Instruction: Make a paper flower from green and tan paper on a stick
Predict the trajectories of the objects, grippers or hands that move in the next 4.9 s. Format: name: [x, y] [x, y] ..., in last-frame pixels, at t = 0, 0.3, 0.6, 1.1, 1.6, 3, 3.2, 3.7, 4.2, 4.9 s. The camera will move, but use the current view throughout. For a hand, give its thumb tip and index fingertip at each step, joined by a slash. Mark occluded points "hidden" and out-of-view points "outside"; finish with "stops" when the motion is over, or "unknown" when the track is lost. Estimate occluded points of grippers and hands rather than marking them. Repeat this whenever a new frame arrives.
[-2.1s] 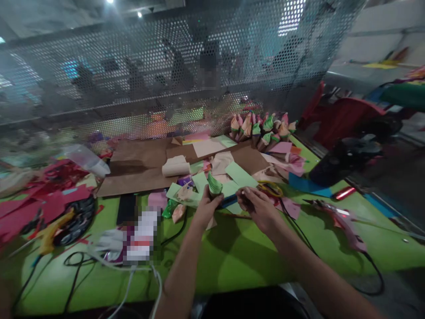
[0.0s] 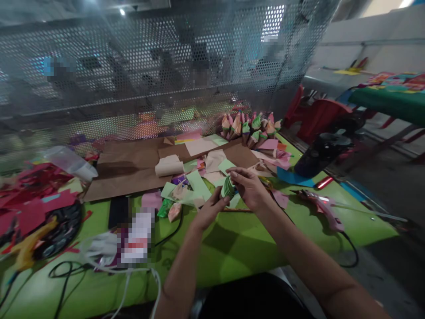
left hand: [230, 197]/[229, 188] [229, 197]/[227, 187] [229, 197]/[229, 188] [230, 196]/[228, 188] [229, 195]/[223, 184] [225, 197]/[230, 195] [226, 197]/[231, 200] [224, 197]/[233, 205] [223, 197]/[234, 205] [228, 196]/[227, 188]

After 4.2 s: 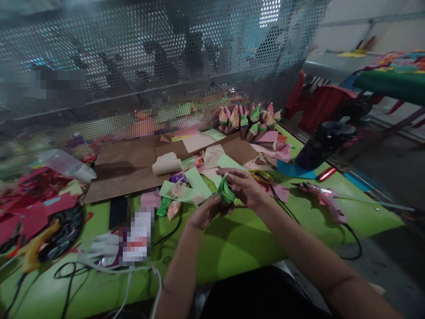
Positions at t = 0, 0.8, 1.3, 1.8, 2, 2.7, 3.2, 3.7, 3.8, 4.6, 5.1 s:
pleated green paper flower bud: [226, 191] [225, 186] [225, 186] [225, 186] [226, 186] [222, 183] [218, 180] [217, 180] [217, 181] [216, 180] [208, 176]
left hand: [221, 194]/[232, 202] [227, 193]/[226, 184] [223, 194]/[225, 187] [225, 194]/[227, 188] [226, 193]/[228, 188] [221, 190]/[221, 182] [218, 185]/[225, 185] unknown
right hand: [226, 176]/[221, 174] [225, 175]/[226, 174] [226, 173]/[225, 170] [228, 173]/[224, 172] [228, 173]/[224, 171] [227, 172]/[223, 170] [220, 182]/[222, 184] [219, 182]/[223, 185] [219, 182]/[223, 185] [219, 184]/[222, 187] [224, 177]/[223, 177]

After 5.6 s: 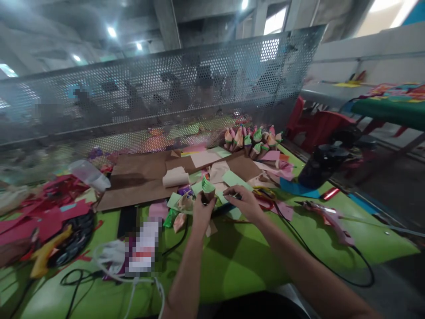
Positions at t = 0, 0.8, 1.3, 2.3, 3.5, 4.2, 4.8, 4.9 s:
small folded tan paper piece: [179, 222] [181, 220] [181, 219] [217, 207] [215, 208] stops
left hand: [216, 197]/[209, 194] [188, 210]/[182, 205] [182, 222]/[180, 218] [216, 210]/[215, 208] [217, 211]/[217, 208] stops
right hand: [226, 196]/[224, 196] [228, 196]/[227, 196] [228, 199]/[227, 198] [221, 205]/[223, 211] [219, 210]/[221, 210] stops

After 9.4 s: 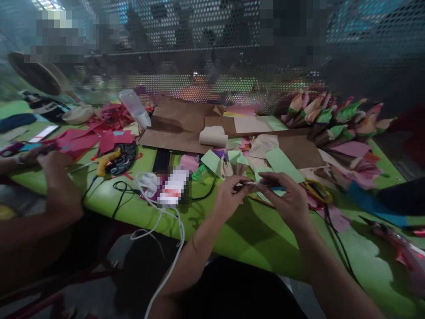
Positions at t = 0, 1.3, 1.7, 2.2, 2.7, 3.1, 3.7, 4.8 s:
small folded tan paper piece: [255, 184] [218, 159] stops
crumpled bright green paper piece: [199, 173] [199, 173] [200, 172] [239, 172] [252, 176] [255, 179] [252, 183] [253, 186]
left hand: [250, 185]/[251, 183] [239, 186]/[241, 174] [232, 184]/[235, 173] [241, 175]/[242, 172] [249, 180]/[248, 179] [250, 185]/[250, 183] [247, 186]/[247, 184] [250, 185]/[248, 186]
right hand: [258, 185]/[257, 179] [213, 150]/[212, 144] [207, 169]/[200, 167] [250, 176]/[238, 163] [250, 184]/[252, 177] [258, 185]/[259, 185] [253, 187]/[255, 182] [253, 186]/[256, 187]

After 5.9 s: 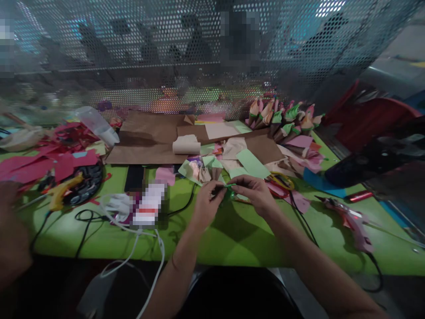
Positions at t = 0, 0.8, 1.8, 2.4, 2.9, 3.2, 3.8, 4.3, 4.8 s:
crumpled bright green paper piece: [228, 191] [227, 192] [213, 186] [224, 195] [192, 184] [185, 193] stops
left hand: [225, 189]/[226, 190] [225, 187]/[223, 189] [211, 182]/[210, 182] [225, 191]/[224, 190] [199, 182]/[192, 176] [216, 174]/[214, 166] [201, 168]/[220, 162] [191, 170]/[213, 162] [198, 172]/[213, 166]
right hand: [230, 188]/[227, 185] [233, 182]/[231, 180] [237, 181]/[236, 176] [226, 189]/[228, 188] [237, 181]/[235, 179] [225, 191]/[222, 185] [226, 204]/[209, 191] [231, 210]/[211, 195] [229, 214]/[210, 205]

